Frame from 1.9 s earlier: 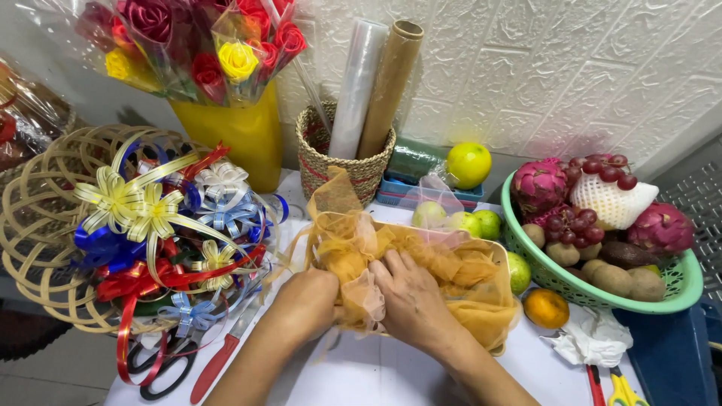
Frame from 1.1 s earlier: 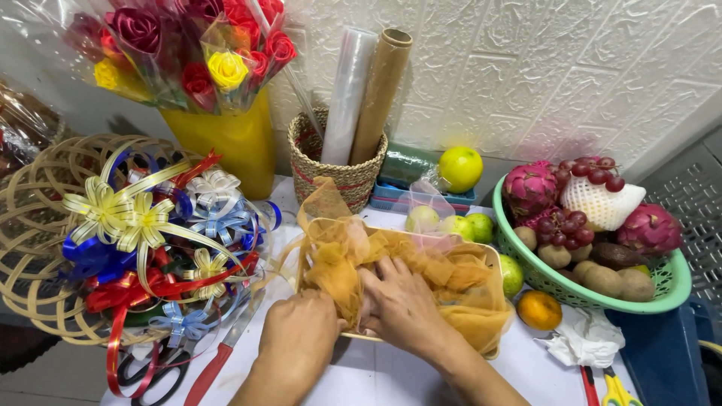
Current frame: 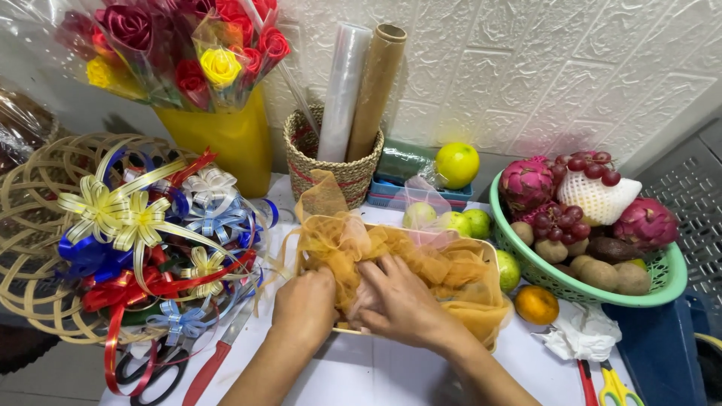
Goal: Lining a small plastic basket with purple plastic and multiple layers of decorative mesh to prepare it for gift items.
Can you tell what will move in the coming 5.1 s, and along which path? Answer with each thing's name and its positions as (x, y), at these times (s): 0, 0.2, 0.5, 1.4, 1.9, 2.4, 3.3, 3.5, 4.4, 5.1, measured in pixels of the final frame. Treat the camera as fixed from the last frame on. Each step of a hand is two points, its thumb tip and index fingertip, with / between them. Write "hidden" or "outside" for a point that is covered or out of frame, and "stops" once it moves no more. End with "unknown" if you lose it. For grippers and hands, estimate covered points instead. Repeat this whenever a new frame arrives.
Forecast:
orange mesh fabric: (420, 265) (422, 265) (420, 264) (424, 265) (435, 268) (432, 267) (436, 268) (431, 268) (453, 277) (438, 267)
pale pink mesh fabric: (361, 282) (360, 250) (360, 249) (361, 251) (352, 242) (366, 288) (368, 291) (366, 292) (376, 281) (358, 283)
cream rectangular plastic basket: (399, 286) (399, 286) (399, 286) (399, 286) (399, 286) (399, 286) (393, 280) (384, 282) (386, 283) (366, 283)
left hand: (326, 308)/(322, 288) (337, 315)/(320, 289) (316, 297)/(304, 274) (349, 260)/(336, 264) (340, 267)/(332, 276) (349, 263)/(322, 232) (347, 255)/(338, 251) (342, 252)/(331, 256) (362, 252)/(356, 242) (337, 246)/(318, 245)
right hand: (360, 315)/(359, 272) (358, 316)/(351, 262) (362, 313)/(362, 279) (366, 309)/(363, 279) (368, 310)/(344, 252) (359, 310)/(349, 251) (358, 308)/(345, 237) (352, 312)/(337, 236) (376, 296)/(386, 253) (355, 279)/(366, 237)

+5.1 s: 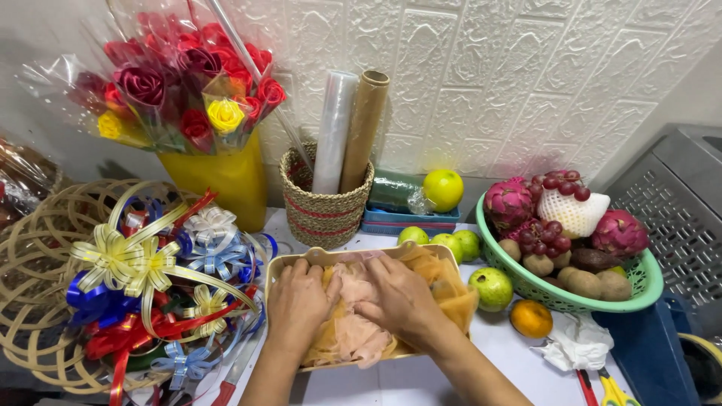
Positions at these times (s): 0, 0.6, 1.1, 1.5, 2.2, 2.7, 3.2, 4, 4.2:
orange mesh fabric: (434, 288) (332, 322) (327, 334) (352, 326) (441, 272) (367, 329) (416, 324) (364, 325) (355, 335)
pale pink mesh fabric: (359, 310) (364, 305) (358, 301) (368, 293) (363, 310) (366, 283) (373, 287) (389, 277) (378, 282)
left hand: (336, 274)/(317, 275) (339, 273)/(320, 271) (333, 269)/(318, 272) (317, 263)/(312, 263) (366, 304)/(346, 264) (333, 277)/(340, 270) (348, 265)/(337, 269) (361, 273)/(337, 260) (345, 276)/(333, 263)
right hand: (356, 306)/(363, 264) (362, 296)/(381, 271) (350, 312)/(357, 260) (382, 284)/(385, 267) (380, 325)/(364, 280) (374, 285)/(387, 278) (420, 286)/(425, 246) (395, 287)/(393, 276) (425, 281)/(425, 241)

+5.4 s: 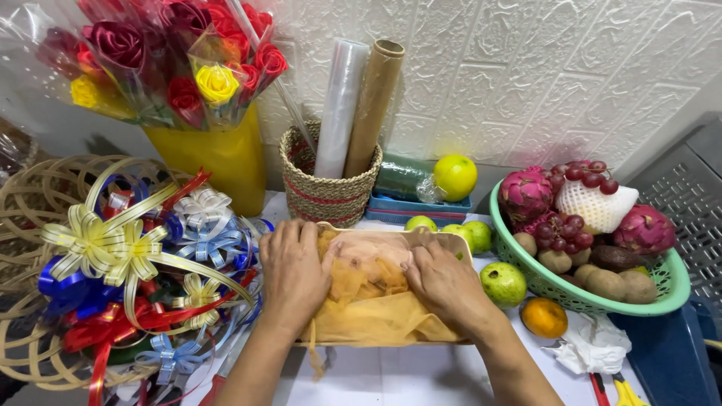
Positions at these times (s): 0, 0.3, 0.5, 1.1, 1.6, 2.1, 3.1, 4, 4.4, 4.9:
orange mesh fabric: (372, 304) (368, 307) (367, 309) (370, 307) (366, 311) (368, 313) (378, 315) (398, 297) (402, 291) (400, 290)
pale pink mesh fabric: (372, 248) (377, 256) (376, 255) (383, 248) (379, 249) (377, 250) (393, 245) (412, 248) stops
left hand: (339, 248)/(316, 240) (335, 259)/(320, 247) (343, 248)/(320, 246) (324, 237)/(308, 239) (308, 261)/(306, 259) (306, 245)/(302, 248) (338, 245)/(316, 231) (311, 318)/(307, 278) (297, 317)/(309, 275) (302, 286)/(313, 266)
right hand: (406, 264)/(420, 267) (415, 261)/(430, 263) (413, 266)/(431, 268) (424, 265)/(435, 260) (422, 268)/(422, 261) (429, 268)/(429, 271) (443, 255)/(434, 238) (313, 338)/(327, 319) (332, 313)/(331, 297) (336, 323)/(328, 319)

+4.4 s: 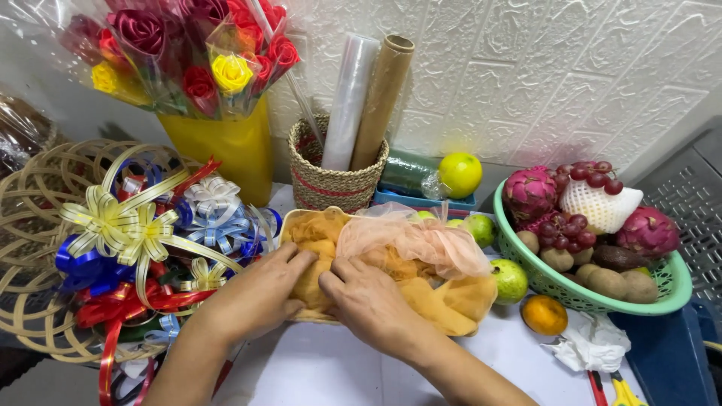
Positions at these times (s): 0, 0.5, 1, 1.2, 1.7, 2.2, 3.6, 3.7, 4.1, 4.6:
orange mesh fabric: (404, 284) (403, 283) (384, 275) (385, 295) (390, 284) (390, 284) (382, 278) (382, 278) (391, 275) (405, 277)
left hand: (300, 306)/(314, 266) (306, 276)/(317, 257) (318, 308)/(316, 253) (326, 313)/(314, 243) (385, 318)/(377, 290) (362, 257)/(355, 264) (370, 240)/(358, 256) (367, 238)/(354, 255) (366, 239)/(375, 230) (399, 259)/(392, 240)
right hand: (335, 303)/(334, 287) (339, 312)/(331, 307) (368, 338)/(355, 313) (444, 325)/(447, 317) (424, 287)/(426, 285) (446, 284)/(451, 266) (418, 258)/(431, 273) (421, 255)/(433, 267) (439, 239)/(453, 242) (437, 272)/(439, 234)

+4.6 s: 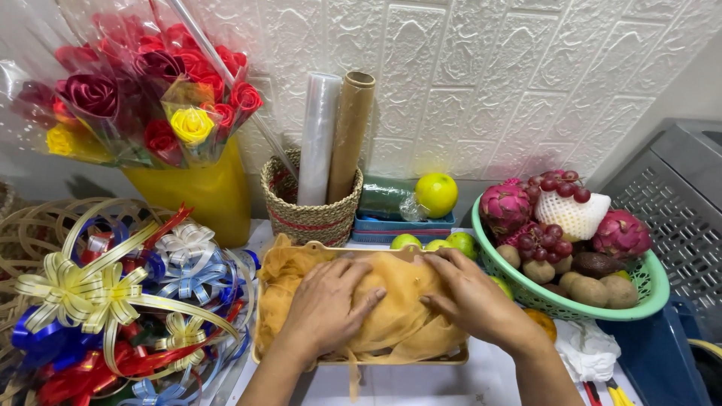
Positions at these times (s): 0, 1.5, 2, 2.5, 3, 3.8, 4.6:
orange mesh fabric: (389, 307) (396, 302) (363, 321) (349, 307) (350, 308) (350, 315) (343, 309)
left hand: (380, 290)/(373, 269) (389, 299)/(375, 267) (365, 292)/(365, 261) (306, 283)/(283, 268) (324, 285)/(319, 271) (336, 283)/(335, 277) (312, 264)/(313, 255)

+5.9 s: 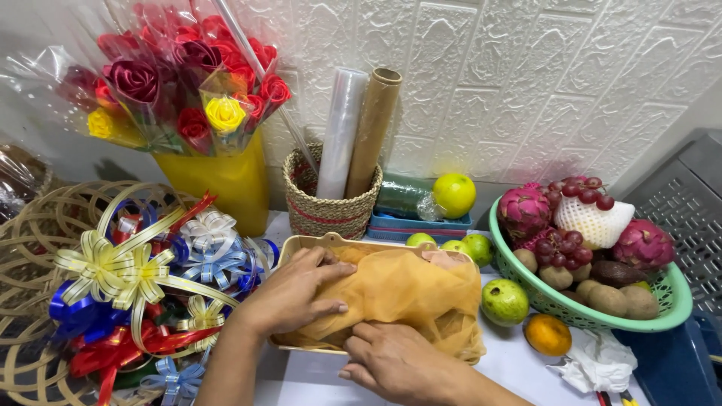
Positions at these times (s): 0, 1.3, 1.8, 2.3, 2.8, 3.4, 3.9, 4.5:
pale pink mesh fabric: (444, 261) (444, 261) (444, 261) (444, 261) (444, 261) (444, 261) (453, 263) (410, 260)
left hand: (344, 307)/(355, 269) (342, 308)/(354, 269) (342, 273)/(351, 272) (345, 280)/(350, 282) (350, 306)/(345, 268) (347, 316)/(380, 271) (350, 314)/(380, 263) (382, 300)/(383, 254)
right hand: (341, 369)/(360, 359) (295, 395)/(302, 344) (273, 365)/(274, 338) (269, 379)/(276, 339) (427, 380)/(434, 358) (413, 382)/(404, 333) (472, 303)/(476, 267) (402, 298)/(426, 285)

